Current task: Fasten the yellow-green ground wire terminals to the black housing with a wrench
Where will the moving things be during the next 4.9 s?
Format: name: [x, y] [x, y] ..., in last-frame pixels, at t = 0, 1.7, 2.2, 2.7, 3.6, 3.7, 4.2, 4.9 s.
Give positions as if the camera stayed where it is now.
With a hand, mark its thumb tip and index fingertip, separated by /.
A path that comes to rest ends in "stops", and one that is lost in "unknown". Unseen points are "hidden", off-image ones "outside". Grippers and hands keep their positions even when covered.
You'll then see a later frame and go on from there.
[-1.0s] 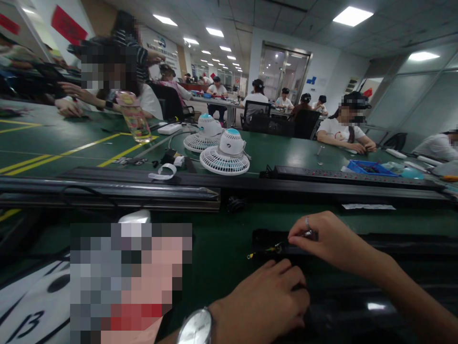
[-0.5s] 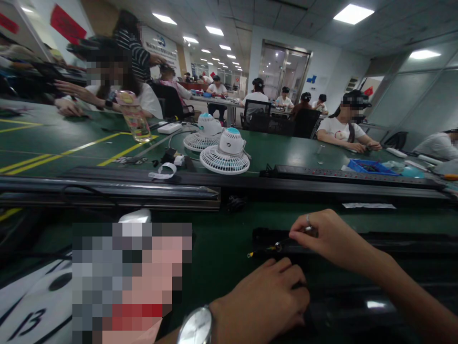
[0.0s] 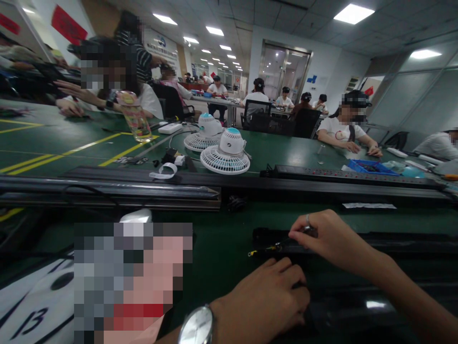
small silver wrench: [298, 234] hidden hidden [307, 227] [295, 227] [295, 226] [294, 228] [298, 232]

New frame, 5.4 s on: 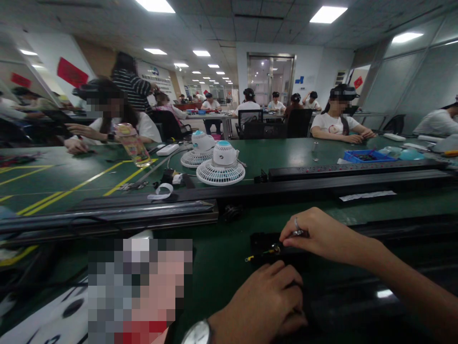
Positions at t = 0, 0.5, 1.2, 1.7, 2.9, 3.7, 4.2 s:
small silver wrench: [290, 237] [291, 235] [289, 237] [287, 237] [288, 240] [281, 251] [280, 245]
right hand: [285, 243]/[281, 245] [286, 238]/[282, 241] [283, 241]/[279, 244] [282, 239]/[282, 245] [282, 243]/[281, 249] [295, 236]/[285, 243] [295, 246]/[293, 247]

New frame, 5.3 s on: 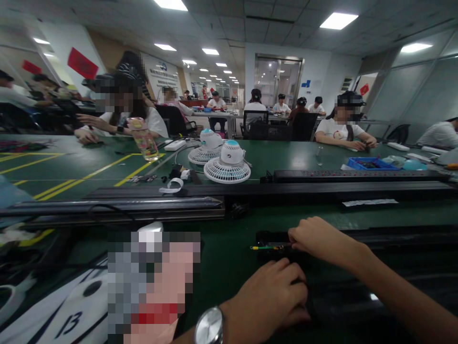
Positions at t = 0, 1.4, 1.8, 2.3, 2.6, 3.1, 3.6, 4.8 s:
small silver wrench: [285, 245] [293, 245] [292, 245] [286, 241] [306, 236] hidden hidden [303, 210]
left hand: [310, 326]/[302, 308] [309, 325]/[300, 307] [308, 324]/[300, 306] [307, 299]/[313, 294] [295, 244]/[304, 244] [301, 233]/[313, 236] [298, 235]/[307, 233] [312, 215]/[308, 211]
right hand: [297, 246]/[296, 243] [309, 246]/[307, 244] [309, 245]/[308, 244] [301, 239]/[297, 240] [319, 230]/[315, 234] [340, 211]/[327, 214] [340, 212]/[325, 211] [299, 225]/[319, 242]

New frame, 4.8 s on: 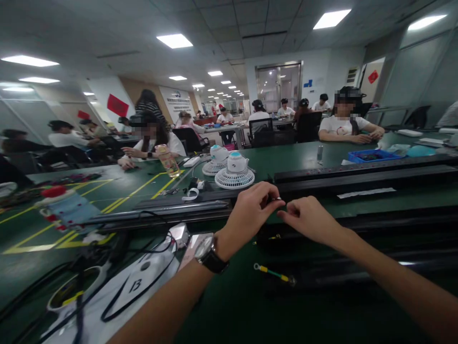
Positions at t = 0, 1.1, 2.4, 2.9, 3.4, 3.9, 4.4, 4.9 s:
small silver wrench: [279, 202] [287, 210] [285, 220] stops
left hand: [282, 204]/[278, 201] [295, 277]/[295, 280] [299, 278]/[293, 280] [293, 281]/[295, 274] [292, 279]/[294, 276] [294, 284]/[292, 278] [293, 283]/[293, 277] [300, 286]/[300, 281]
right hand: [280, 214]/[295, 225] [279, 215]/[283, 225] [277, 228]/[278, 231] [278, 223]/[279, 228] [279, 224]/[279, 228] [281, 226]/[279, 227] [279, 223]/[276, 229] [279, 228]/[283, 239]

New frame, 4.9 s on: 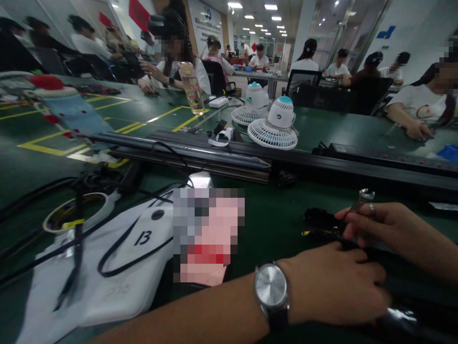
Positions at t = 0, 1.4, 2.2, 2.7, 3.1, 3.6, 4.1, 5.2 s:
small silver wrench: [356, 208] [364, 211] [366, 215] [370, 217] [365, 210] [370, 208] [364, 213] [367, 214]
left hand: [378, 316]/[375, 305] [367, 311]/[364, 294] stops
right hand: [346, 219]/[346, 233] [354, 215]/[346, 218] [354, 222]/[345, 222] [357, 222]/[346, 222] [356, 213]/[349, 216] [355, 212]/[355, 217] [354, 219]/[349, 219] [355, 223]/[346, 222]

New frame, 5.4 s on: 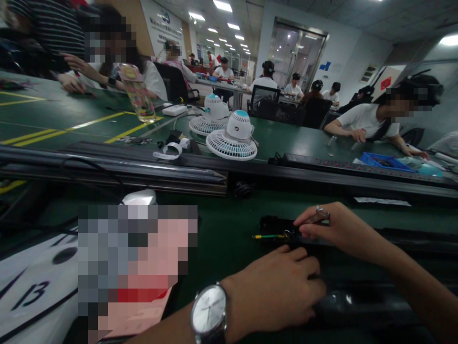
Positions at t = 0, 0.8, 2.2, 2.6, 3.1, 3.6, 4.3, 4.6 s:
left hand: [317, 316]/[315, 298] [315, 316]/[317, 299] [314, 316]/[316, 301] [314, 315]/[316, 302] [316, 315]/[316, 303] [316, 315]/[316, 298] [309, 311]/[313, 304] [315, 316]/[316, 297]
right hand: [303, 229]/[295, 229] [301, 223]/[293, 227] [303, 216]/[299, 224] [299, 216]/[295, 223] [299, 214]/[300, 223] [299, 218]/[298, 227] stops

